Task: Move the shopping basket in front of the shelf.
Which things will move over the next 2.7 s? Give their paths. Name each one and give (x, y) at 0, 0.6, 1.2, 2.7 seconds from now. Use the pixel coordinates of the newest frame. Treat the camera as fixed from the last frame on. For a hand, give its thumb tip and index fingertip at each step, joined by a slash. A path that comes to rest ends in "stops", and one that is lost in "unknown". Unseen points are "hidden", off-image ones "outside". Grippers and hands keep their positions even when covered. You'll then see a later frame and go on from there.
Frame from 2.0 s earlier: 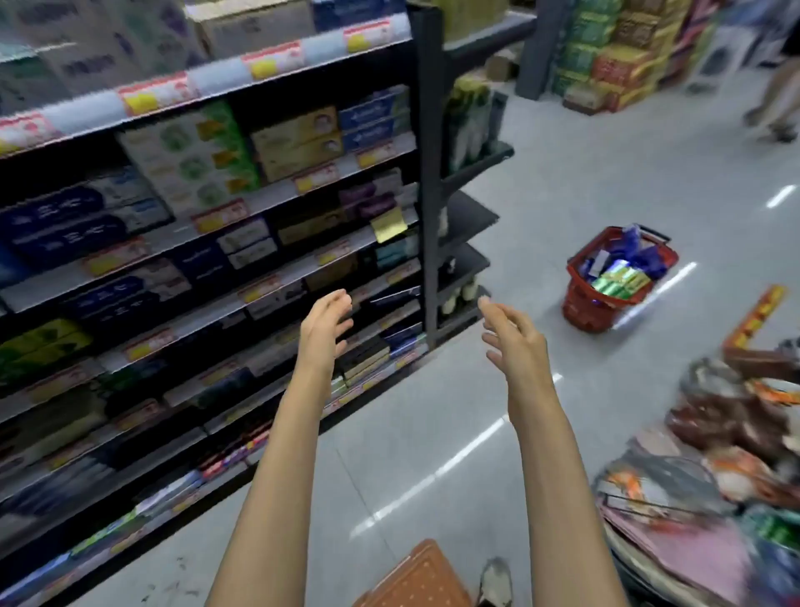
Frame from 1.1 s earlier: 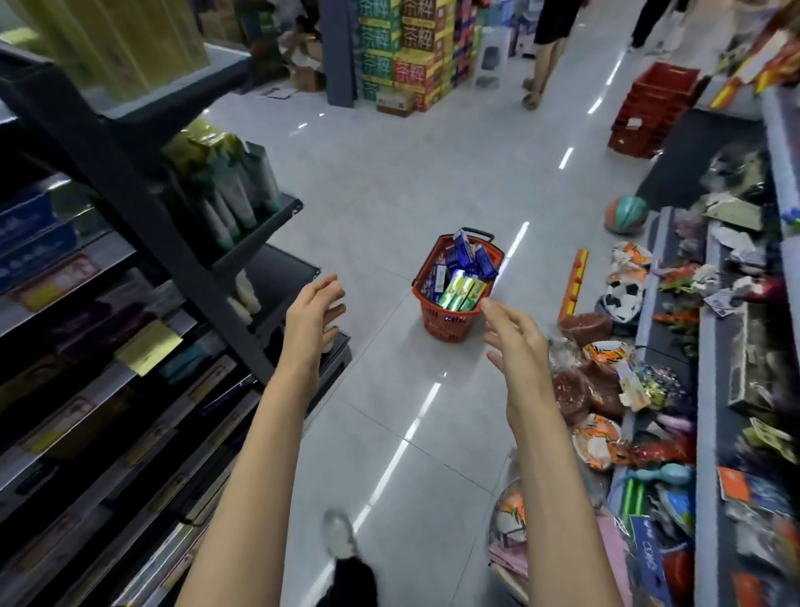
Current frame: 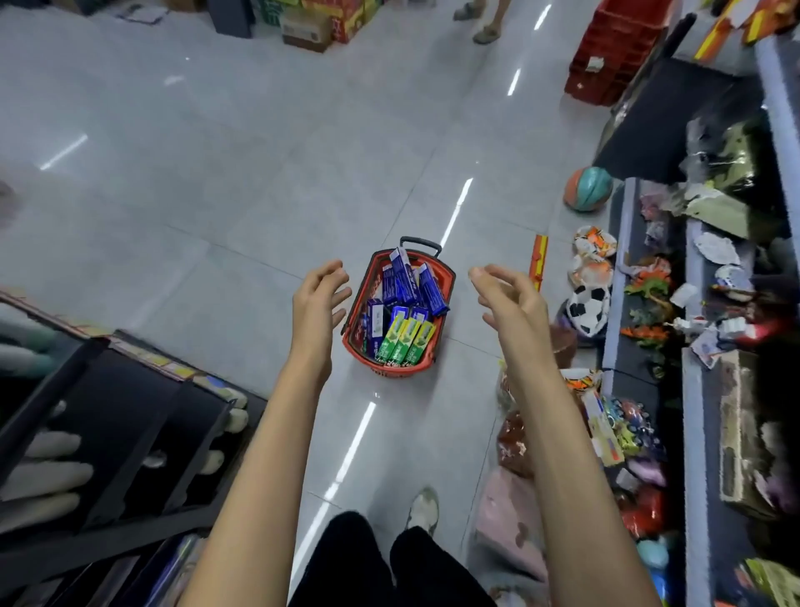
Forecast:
left hand: (344, 271)/(345, 263) (329, 175)/(328, 175) (356, 232)/(350, 232) (365, 337)/(360, 348)
right hand: (476, 268)/(485, 264) (418, 142)/(424, 147) (408, 180)/(407, 179) (408, 262)/(398, 259)

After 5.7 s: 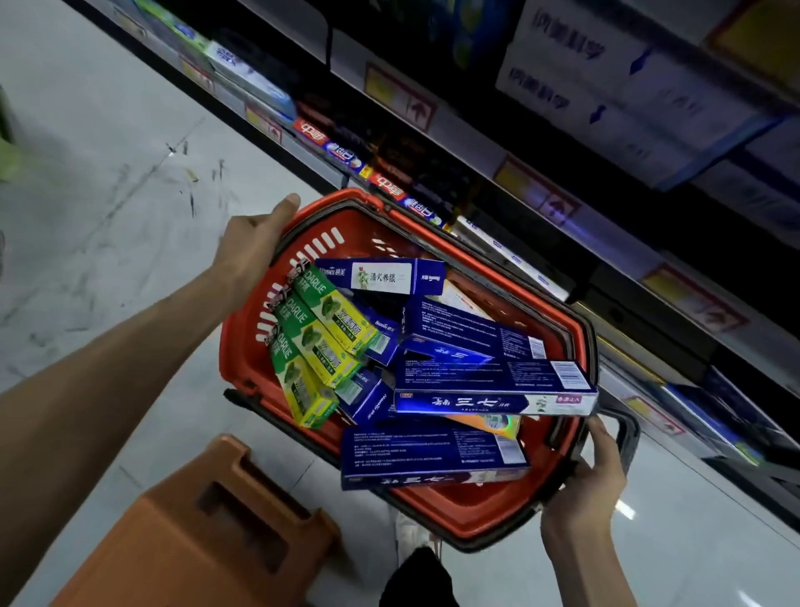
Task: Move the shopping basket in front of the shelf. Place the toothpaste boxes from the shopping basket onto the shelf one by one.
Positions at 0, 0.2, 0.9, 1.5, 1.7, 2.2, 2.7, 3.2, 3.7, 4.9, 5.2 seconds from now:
green and yellow Darlie toothpaste box: (335, 308) (330, 305) (325, 304) (325, 304) (325, 304) (325, 304) (325, 304) (325, 304) (325, 304) (325, 304) (318, 303)
left hand: (298, 192)/(303, 237) (279, 196)/(293, 223) (204, 251)/(243, 249) outside unknown

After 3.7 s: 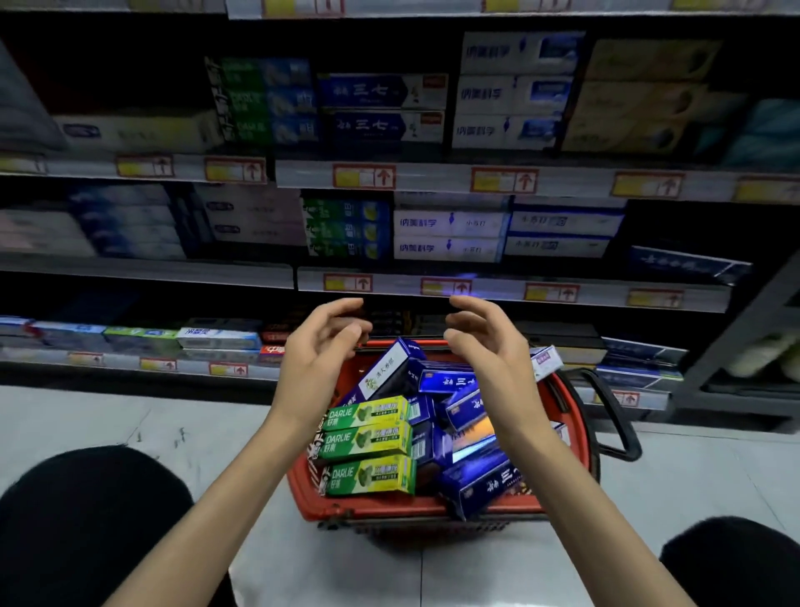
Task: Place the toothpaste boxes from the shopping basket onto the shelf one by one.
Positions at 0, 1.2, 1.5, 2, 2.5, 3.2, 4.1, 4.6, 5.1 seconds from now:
green and yellow Darlie toothpaste box: (362, 413) (362, 413) (360, 415) (365, 417) (370, 418) (389, 266) (252, 91) (209, 60) (203, 65)
left hand: (353, 327)/(362, 304) (350, 382)/(354, 381) (324, 408)/(338, 400) (329, 411)/(350, 397) (350, 431)/(370, 408) (306, 275)/(313, 263) (141, 93)/(158, 87) (95, 65)/(112, 43) (128, 103)/(102, 49)
right hand: (447, 332)/(448, 303) (380, 413)/(398, 405) (382, 415)/(392, 399) (398, 423)/(401, 410) (404, 417)/(401, 418) (431, 271)/(426, 277) (314, 91)/(327, 90) (277, 72)/(276, 25) (208, 33)/(286, 22)

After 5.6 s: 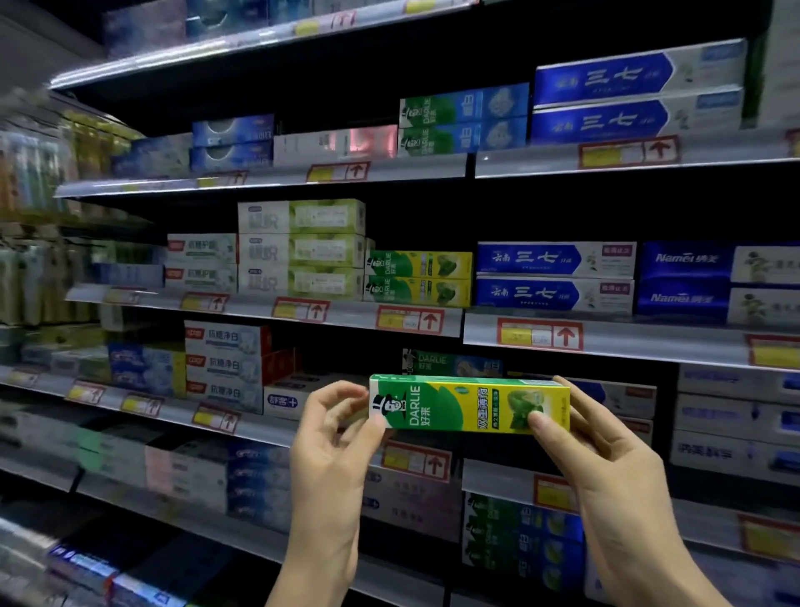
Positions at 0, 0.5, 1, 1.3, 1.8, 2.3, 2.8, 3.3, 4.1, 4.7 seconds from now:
green and yellow Darlie toothpaste box: (469, 404) (429, 295) (420, 283) (415, 292) stops
left hand: (381, 420)/(367, 394) (360, 297)/(354, 279) (358, 267)/(357, 266) (348, 274)/(347, 277) (425, 337)/(433, 339) (604, 547)/(624, 551) outside outside outside outside
right hand: (537, 426)/(553, 376) (488, 293)/(500, 273) (466, 280)/(473, 277) (469, 283)/(474, 277) (579, 309)/(578, 295) outside/(773, 603) outside outside outside outside

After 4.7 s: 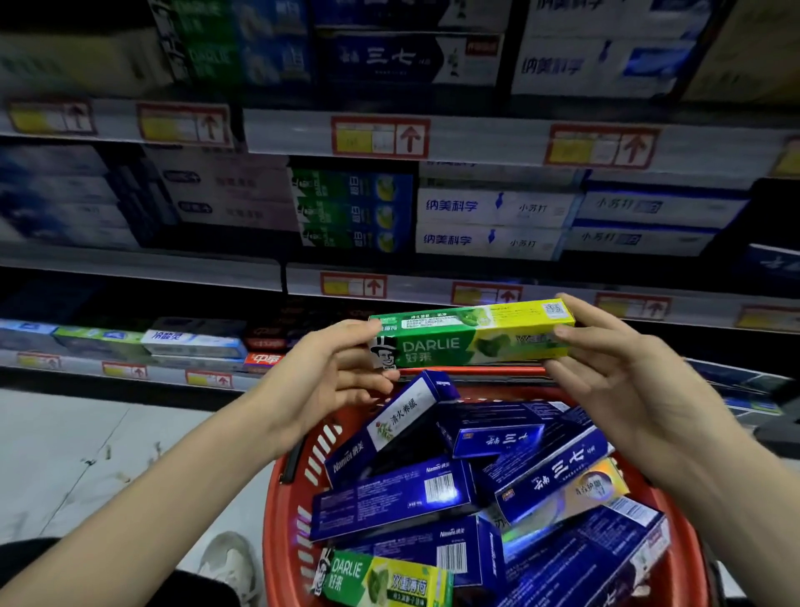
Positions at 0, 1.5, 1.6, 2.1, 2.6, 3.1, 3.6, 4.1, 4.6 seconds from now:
green and yellow Darlie toothpaste box: (470, 334) (435, 314) (424, 313) (305, 247) outside outside outside outside outside
left hand: (382, 328)/(389, 342) (328, 332)/(329, 295) (315, 326)/(316, 293) (180, 254)/(177, 235) outside outside outside outside outside
right hand: (557, 335)/(552, 299) (520, 337)/(516, 303) (508, 339)/(504, 310) (409, 289)/(427, 256) outside outside outside outside outside

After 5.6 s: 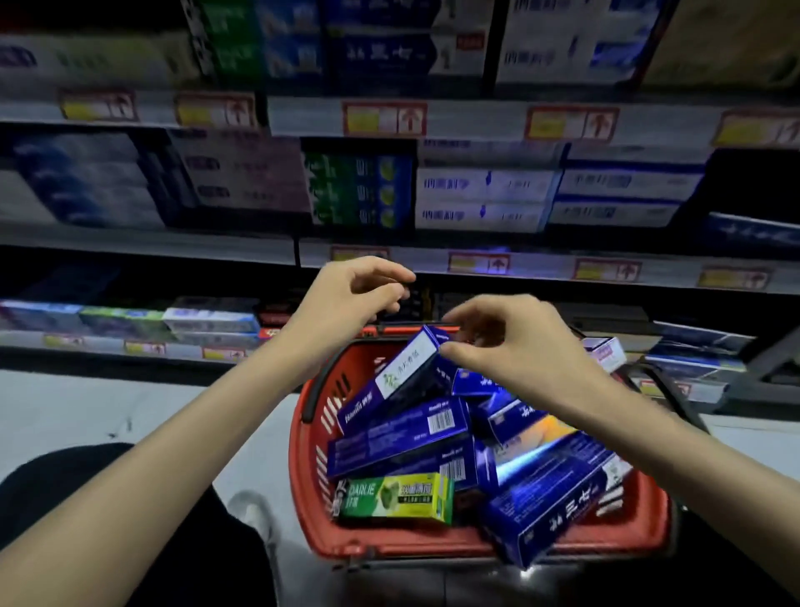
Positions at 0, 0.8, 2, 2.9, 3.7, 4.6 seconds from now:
green and yellow Darlie toothpaste box: (392, 498) (389, 490) (437, 313) (425, 269) outside outside
left hand: (394, 290)/(411, 282) (388, 317)/(404, 317) (365, 282)/(382, 296) (329, 262)/(339, 254) outside outside
right hand: (438, 346)/(442, 326) (421, 500)/(426, 458) (510, 297)/(486, 329) (508, 264)/(501, 253) outside outside

